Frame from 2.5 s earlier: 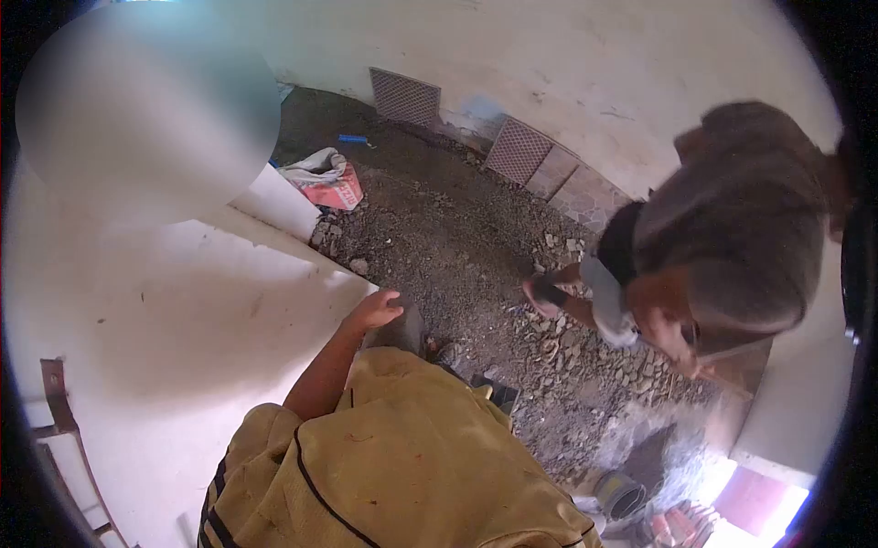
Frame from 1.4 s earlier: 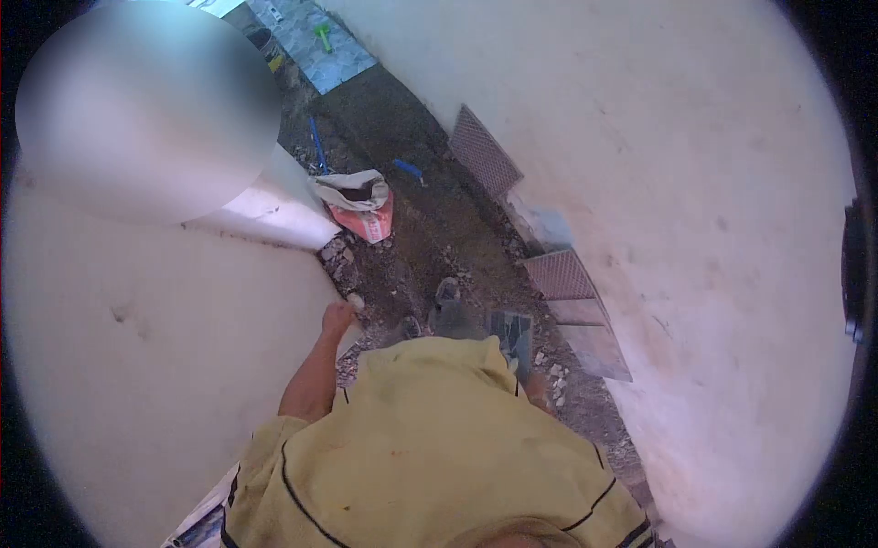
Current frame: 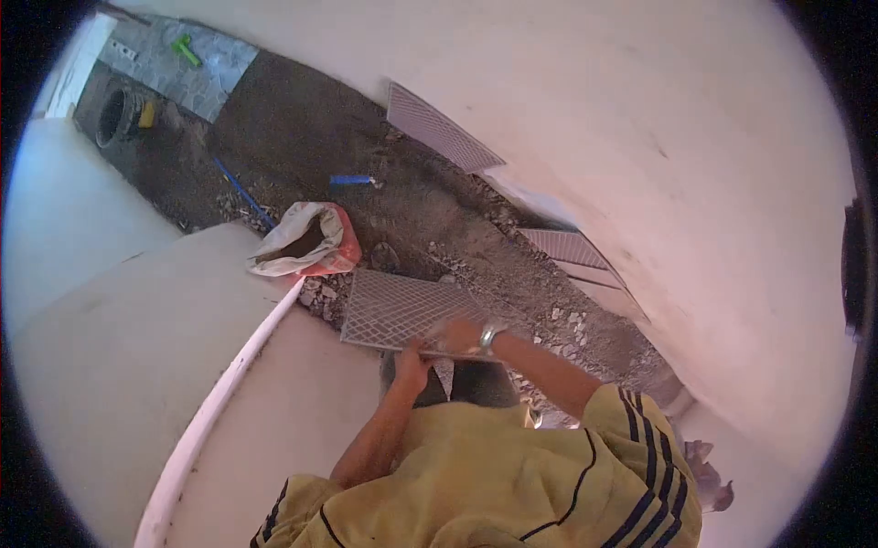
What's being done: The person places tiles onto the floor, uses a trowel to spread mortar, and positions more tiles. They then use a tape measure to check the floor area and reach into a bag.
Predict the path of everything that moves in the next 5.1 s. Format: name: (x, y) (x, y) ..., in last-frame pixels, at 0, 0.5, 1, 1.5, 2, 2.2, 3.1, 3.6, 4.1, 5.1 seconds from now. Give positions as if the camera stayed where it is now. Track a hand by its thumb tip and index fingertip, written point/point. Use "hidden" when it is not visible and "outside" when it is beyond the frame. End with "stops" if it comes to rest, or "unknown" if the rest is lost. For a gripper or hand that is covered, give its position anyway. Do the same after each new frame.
grey stone-pattern tile: (409, 312) (389, 308) (399, 309) (391, 309) (399, 317) (400, 317) (396, 317) (393, 320) (430, 256) (325, 156)
grey stone-pattern tile: (436, 130) (438, 126) (410, 171) (410, 176) (414, 170) (418, 158) (454, 148) (430, 173) stops
left hand: (418, 338)/(423, 336) (405, 341)/(400, 341) (406, 348)/(405, 346) (402, 345)/(403, 345) (399, 350)/(400, 351) (399, 349)/(398, 350) (401, 350)/(401, 348) (402, 343)/(402, 335) (245, 332)/(234, 314) (155, 293)/(157, 283)
right hand: (439, 332)/(439, 325) (451, 139)/(458, 121) (410, 199)/(410, 194) (409, 208)/(410, 195) (414, 194)/(415, 191) (430, 179)/(430, 177) (493, 162)/(491, 154) (445, 347)/(446, 335) (470, 271)/(469, 262) (361, 170)/(372, 158)

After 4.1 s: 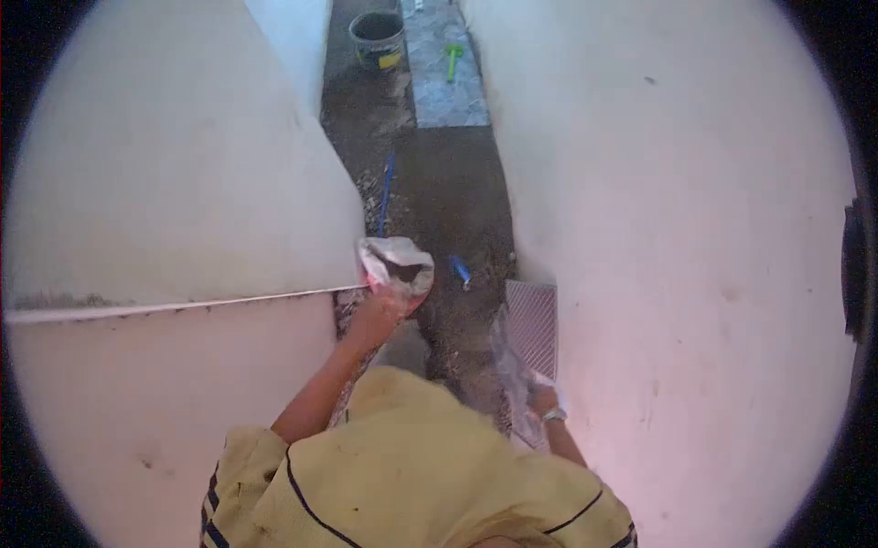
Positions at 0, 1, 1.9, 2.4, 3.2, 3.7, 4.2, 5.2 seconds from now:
grey stone-pattern tile: (513, 373) (509, 257) (478, 51) (491, 43) (472, 119) (470, 120) (453, 150) (454, 177)
left hand: (406, 311)/(405, 290) (375, 203)/(373, 194) outside outside outside (339, 40)/(342, 47) (463, 99)/(457, 105) (455, 139)/(459, 139)
right hand: (529, 400)/(530, 394) (526, 291)/(535, 291) (493, 68)/(495, 70) (490, 51)/(491, 58) (469, 126)/(466, 138) (459, 131)/(464, 140) (447, 175)/(447, 184) (455, 227)/(448, 234)

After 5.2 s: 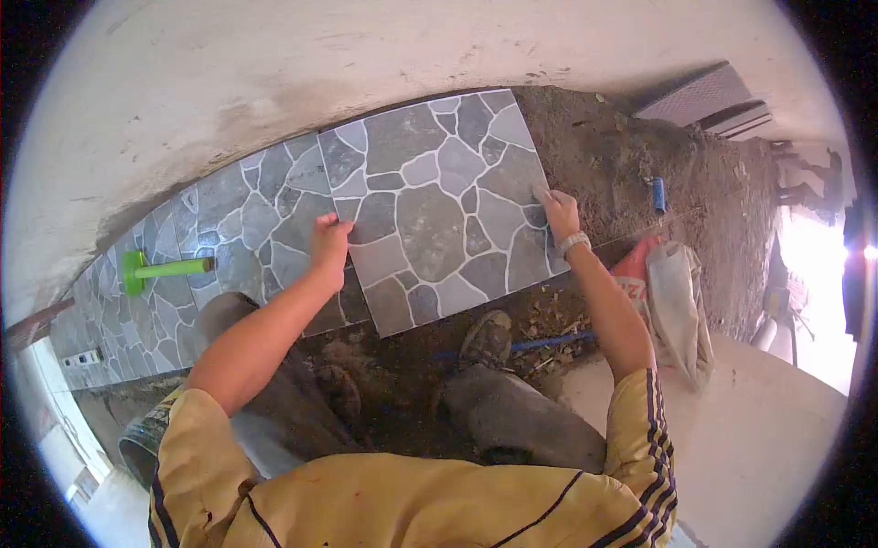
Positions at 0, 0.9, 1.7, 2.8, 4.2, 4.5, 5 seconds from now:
grey stone-pattern tile: (439, 205) (441, 209) (454, 206) (450, 204) (456, 207) stops
short blue tube with string: (658, 195) (658, 195) (658, 195) (601, 199) (578, 242) stops
left hand: (349, 222)/(343, 214) (357, 226)/(344, 210) (360, 222)/(352, 204) (373, 222)/(388, 210) (382, 210)/(396, 205) (371, 192)/(390, 195) (375, 218)/(375, 204)
right hand: (542, 191)/(545, 201) (540, 193)/(541, 203) (544, 191)/(552, 197) (595, 222)/(595, 229) (518, 290)/(511, 290) (509, 284)/(509, 287) (505, 280)/(511, 285)

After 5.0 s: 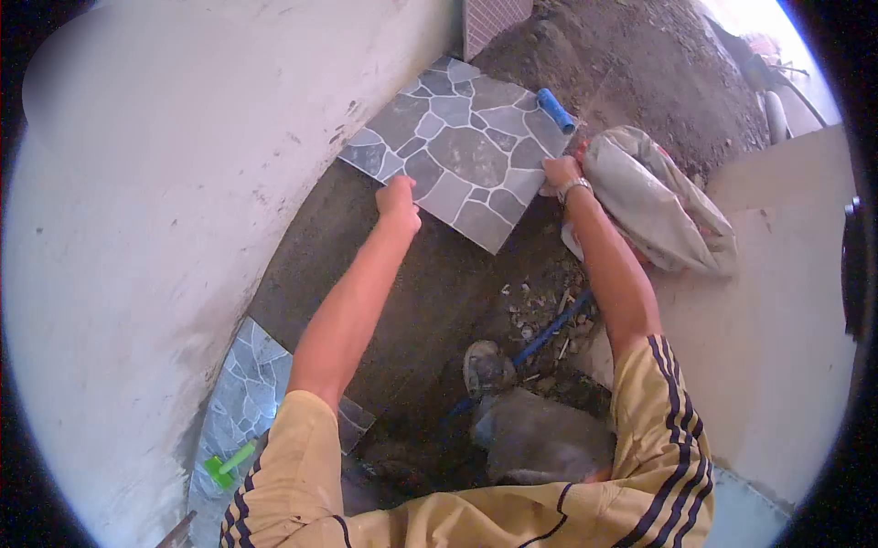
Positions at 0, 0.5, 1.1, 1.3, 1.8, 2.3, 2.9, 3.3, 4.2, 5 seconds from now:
short blue tube with string: (556, 110) (556, 110) (556, 110) (556, 110) (554, 88) (570, 93) stops
left hand: (414, 184)/(405, 180) (406, 191)/(405, 188) (401, 192)/(398, 189) (395, 202)/(390, 194) (358, 316)/(361, 310) (358, 326)/(361, 317) (347, 333)/(353, 326) (355, 333)/(360, 326) unknown
right hand: (532, 170)/(539, 174) (534, 163)/(539, 177) (536, 166)/(541, 180) (545, 150)/(552, 164) (558, 92)/(563, 102) (549, 146)/(569, 139) (543, 162)/(549, 169) (547, 155)/(552, 163) unknown

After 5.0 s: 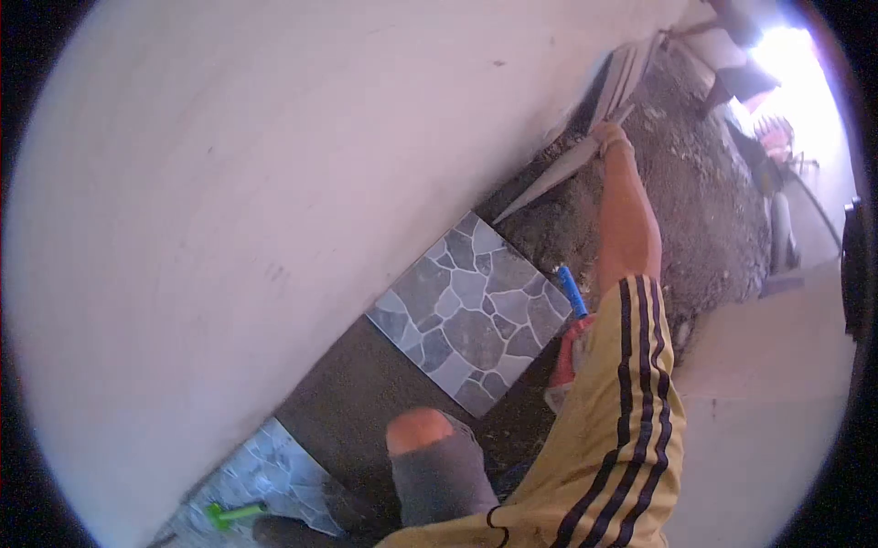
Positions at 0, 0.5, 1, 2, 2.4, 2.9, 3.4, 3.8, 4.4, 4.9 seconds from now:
grey stone-pattern tile: hidden hidden (638, 300) (439, 435) (412, 432) (408, 422) (411, 416) stops

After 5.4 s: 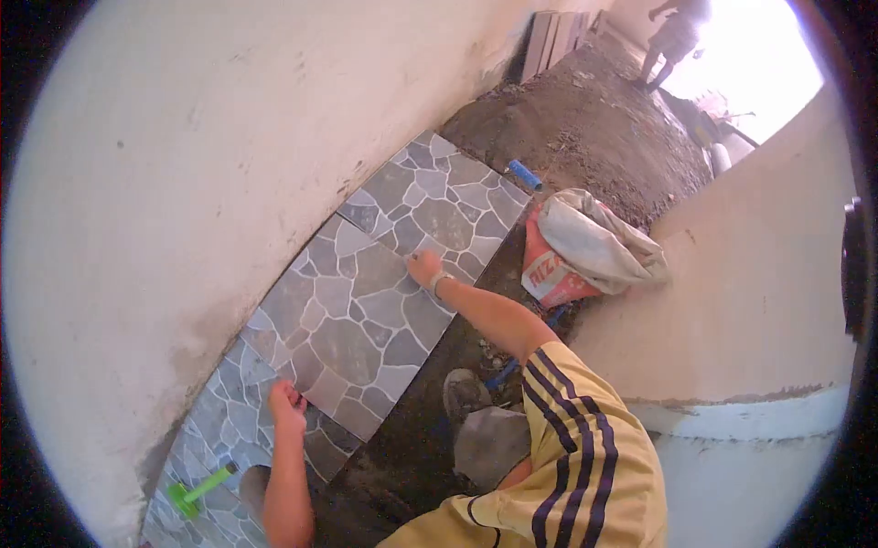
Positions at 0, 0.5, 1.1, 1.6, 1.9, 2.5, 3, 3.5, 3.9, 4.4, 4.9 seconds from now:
grey stone-pattern tile: (350, 325) (353, 331) (373, 335) (508, 180) (634, 55) (665, 120) (679, 132) (656, 135) (632, 175) (622, 200) (630, 233)
left hand: (286, 381)/(285, 387) (284, 369)/(295, 364) (307, 395)/(319, 380) (546, 88)/(505, 112) (645, 4)/(624, 21) (674, 79)/(661, 89) (696, 99)/(693, 105) (690, 139)/(682, 135) (666, 210)/(659, 216) (656, 218)/(653, 224) (661, 216)/(661, 225)
right hand: (406, 257)/(413, 262) (422, 259)/(428, 264) (453, 282)/(457, 290) (561, 207)/(556, 212) (667, 106)/(658, 102) (688, 162)/(681, 158) (717, 153)/(710, 155) (651, 118)/(648, 122) (622, 132)/(622, 135) (602, 157)/(601, 156) (533, 259)/(521, 261)

